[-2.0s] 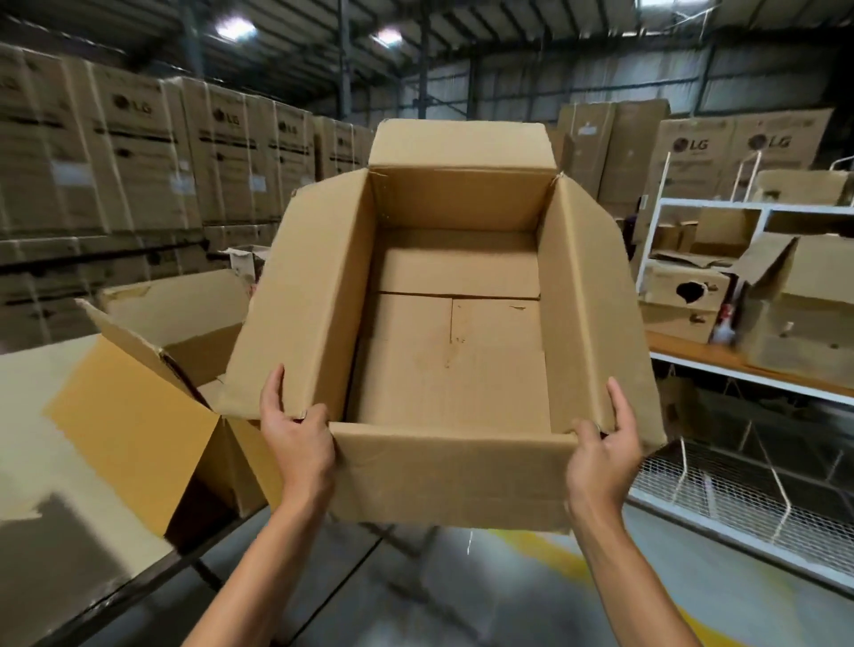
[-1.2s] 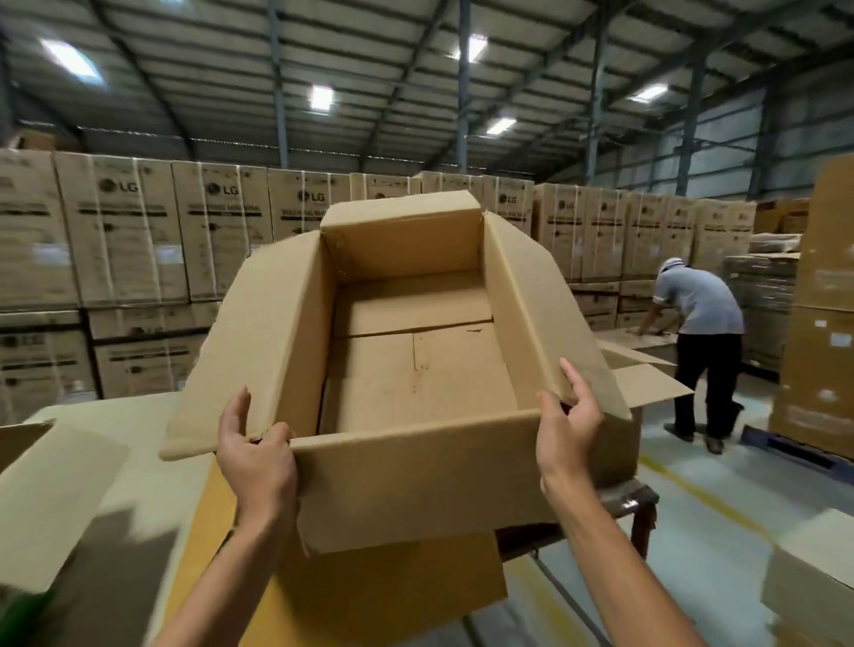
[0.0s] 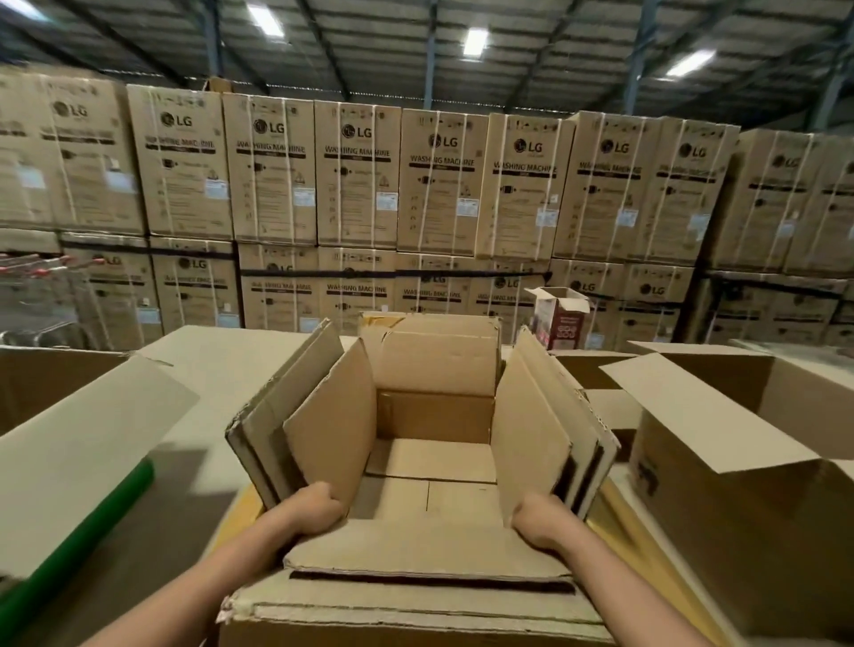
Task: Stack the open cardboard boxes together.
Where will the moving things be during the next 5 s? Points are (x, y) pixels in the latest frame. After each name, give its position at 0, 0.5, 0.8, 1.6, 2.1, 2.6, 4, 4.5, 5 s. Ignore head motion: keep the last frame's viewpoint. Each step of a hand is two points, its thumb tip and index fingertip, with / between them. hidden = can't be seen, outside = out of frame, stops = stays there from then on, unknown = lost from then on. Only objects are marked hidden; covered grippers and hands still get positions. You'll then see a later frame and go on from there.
shallow wide brown cardboard box: (430, 460) (434, 461) (443, 472) (281, 476) stops
green and white printed cardboard box: (67, 460) (67, 460) (67, 460) (67, 460) (67, 460) (67, 460) outside outside hidden
left hand: (336, 509)/(322, 520) (406, 487)/(407, 479) (404, 540)/(380, 548) outside/(144, 581) unknown
right hand: (521, 517)/(519, 524) (453, 519)/(471, 508) (459, 557)/(486, 559) outside/(358, 565) outside outside outside outside unknown

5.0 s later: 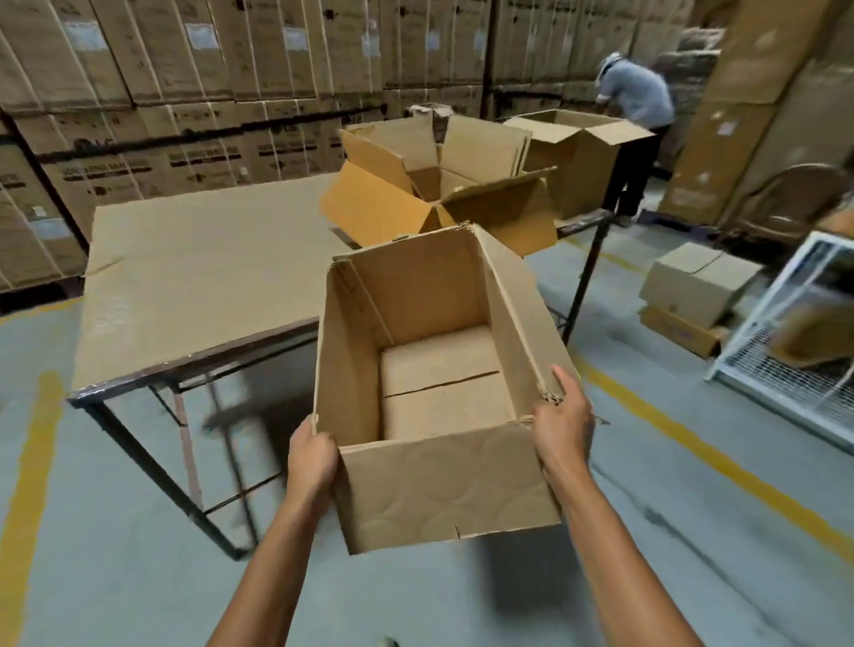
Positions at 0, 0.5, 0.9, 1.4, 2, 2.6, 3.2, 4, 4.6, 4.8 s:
green and white printed cardboard box: (440, 380) (635, 311) (656, 145) (606, 53) (533, 25) (455, 142) (463, 138) (462, 152) (444, 172) (428, 173)
left hand: (334, 430)/(349, 427) (517, 338)/(536, 318) (540, 210)/(548, 180) (532, 118)/(532, 84) (497, 79)/(474, 44) (420, 150)/(419, 152) (440, 138)/(440, 136) (434, 152)/(428, 156) (413, 125)/(405, 125) (394, 115)/(384, 115)
right hand: (549, 411)/(556, 366) (781, 372)/(815, 327) (768, 205)/(810, 159) (680, 123)/(711, 83) (586, 86)/(600, 57) (506, 110)/(503, 108) (517, 133)/(505, 124) (514, 139)/(505, 141) (481, 124)/(473, 122) (457, 123)/(449, 115)

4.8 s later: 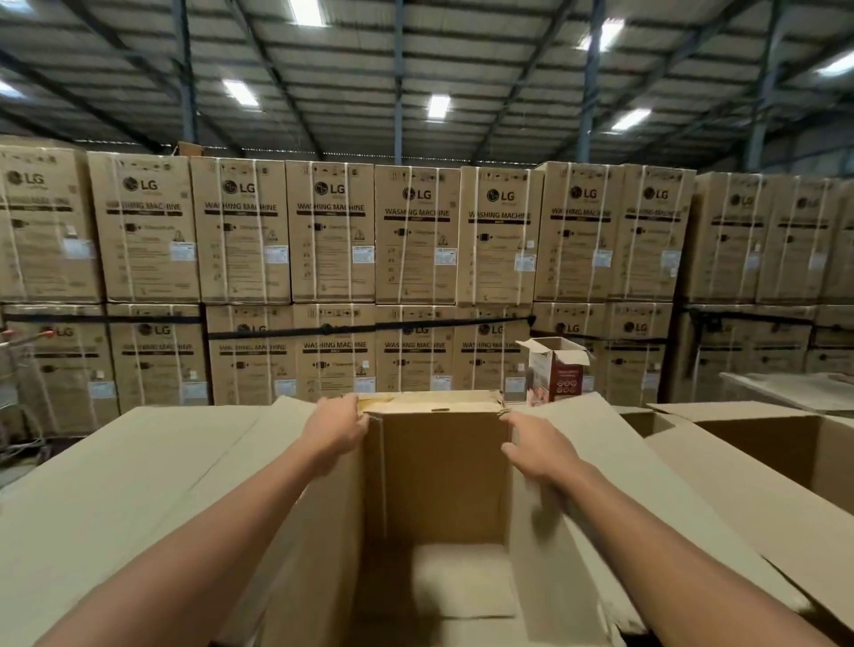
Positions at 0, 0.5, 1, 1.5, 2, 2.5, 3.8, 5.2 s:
green and white printed cardboard box: (434, 527) (431, 503) (435, 556) outside stops
deep brown cardboard box: (767, 480) (767, 480) (767, 480) (767, 480) (767, 480) (767, 480) outside outside
left hand: (367, 410)/(358, 403) (382, 401)/(382, 403) (386, 452)/(375, 423) outside/(562, 604) outside outside outside outside
right hand: (508, 445)/(502, 418) (472, 451)/(484, 409) (500, 467)/(504, 432) outside/(603, 586) unknown

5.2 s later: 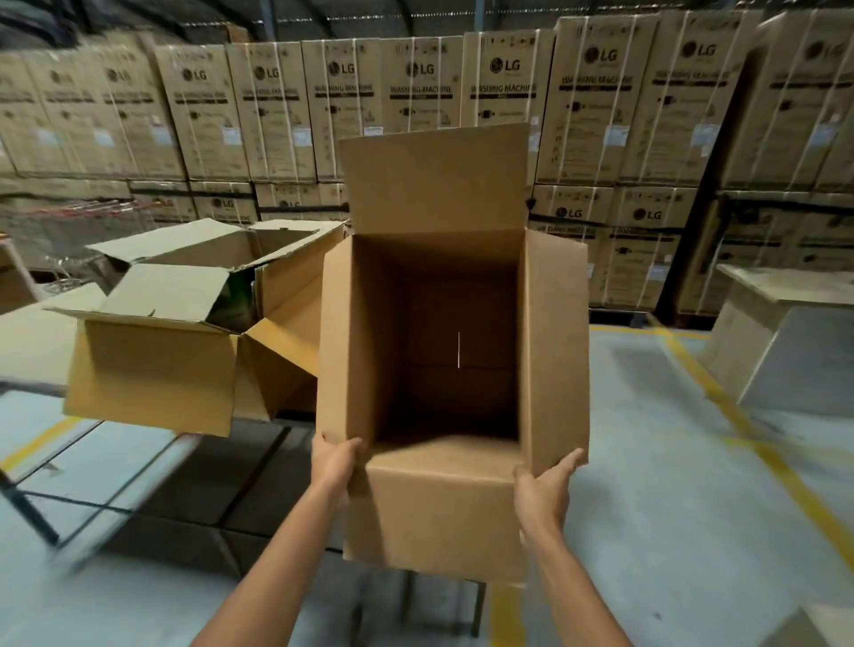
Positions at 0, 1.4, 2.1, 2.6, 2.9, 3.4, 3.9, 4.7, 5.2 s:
deep brown cardboard box: (451, 354) (297, 158) (215, 95) (239, 160) (251, 209) (267, 227) (275, 273) (287, 285) (269, 255)
left hand: (365, 443)/(340, 437) (9, 221)/outside (10, 137)/outside (85, 166)/(64, 154) (105, 201)/(101, 194) (123, 195)/(130, 192) (152, 198)/(156, 195) (200, 225)/(208, 219) (215, 238)/(225, 214)
right hand: (520, 471)/(582, 453) (280, 268)/(324, 217) (201, 153)/(235, 127) (198, 177)/(225, 160) (197, 195)/(222, 176) (211, 198)/(205, 199) (223, 200)/(236, 201) (220, 234)/(247, 221) (233, 255)/(251, 221)

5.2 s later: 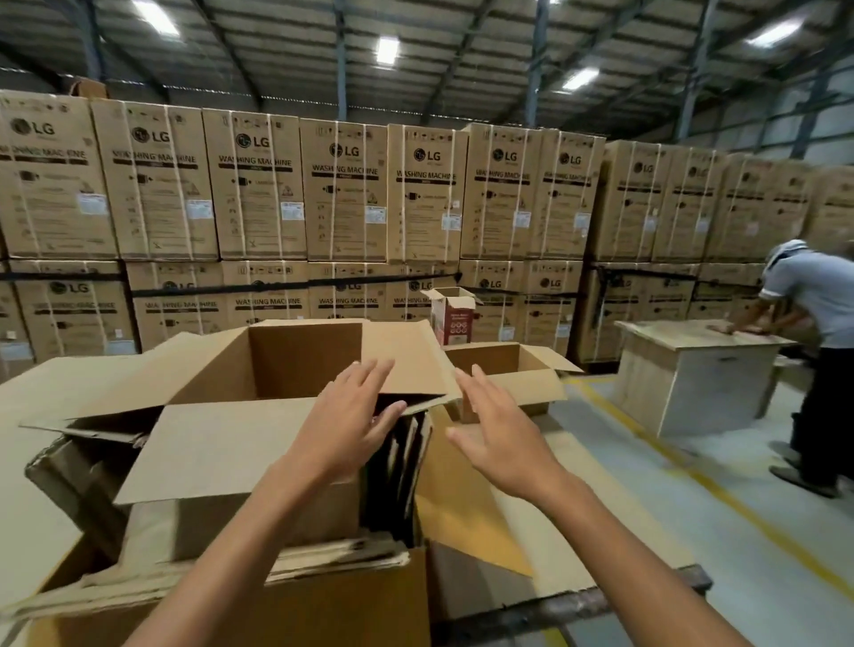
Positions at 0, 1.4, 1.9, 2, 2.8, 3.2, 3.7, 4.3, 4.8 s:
small brown cardboard box: (504, 374) (504, 374) (504, 374) (504, 374) (504, 374) (504, 374) (513, 377) (517, 373) (602, 394)
left hand: (405, 399)/(392, 354) (773, 569)/(749, 539) (730, 487)/(711, 468) (728, 471)/(709, 453) (611, 379)/(598, 368) (547, 361)/(536, 354) (518, 372)/(510, 378) (543, 382)/(536, 385) (645, 408)/(639, 406)
right hand: (446, 422)/(456, 363) outside (791, 496)/(781, 476) (779, 478)/(765, 462) (632, 376)/(619, 366) (564, 348)/(551, 342) (501, 351)/(491, 351) (511, 355)/(513, 355) (594, 371)/(576, 371)

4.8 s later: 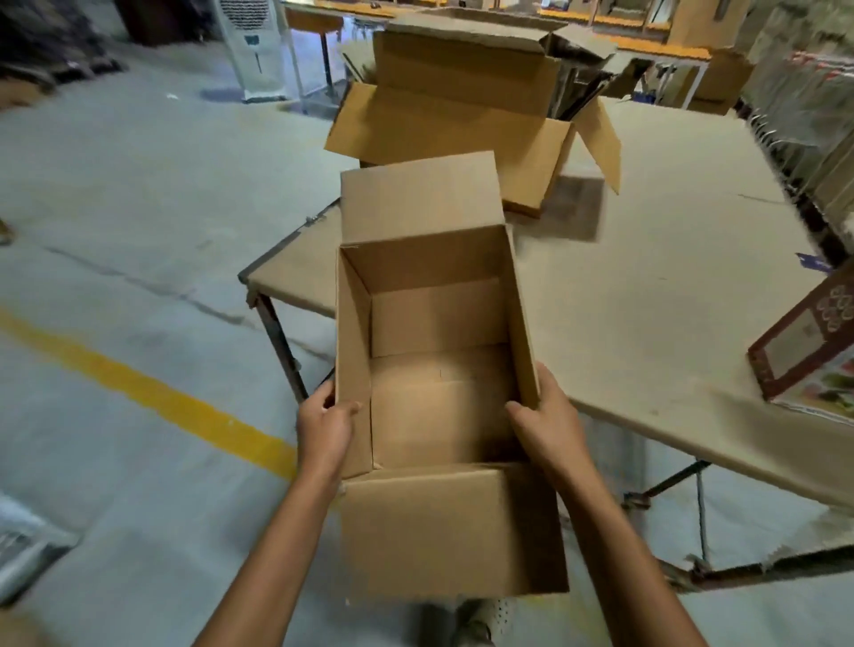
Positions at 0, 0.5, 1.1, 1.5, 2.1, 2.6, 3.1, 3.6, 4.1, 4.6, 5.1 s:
small brown cardboard box: (438, 367) (176, 410) (62, 335) (7, 267) (83, 170) (190, 98) outside outside outside outside (464, 12)
left hand: (355, 405)/(360, 377) (73, 480)/(79, 446) outside outside (2, 183)/(11, 153) (135, 92)/(140, 75) outside outside outside outside (478, 16)/(490, 22)
right hand: (507, 408)/(520, 364) (240, 405)/(228, 360) (138, 310)/(117, 303) (67, 254)/(43, 239) (113, 182)/(108, 152) (208, 105)/(217, 87) (274, 4)/outside outside outside outside (429, 2)/(438, 11)

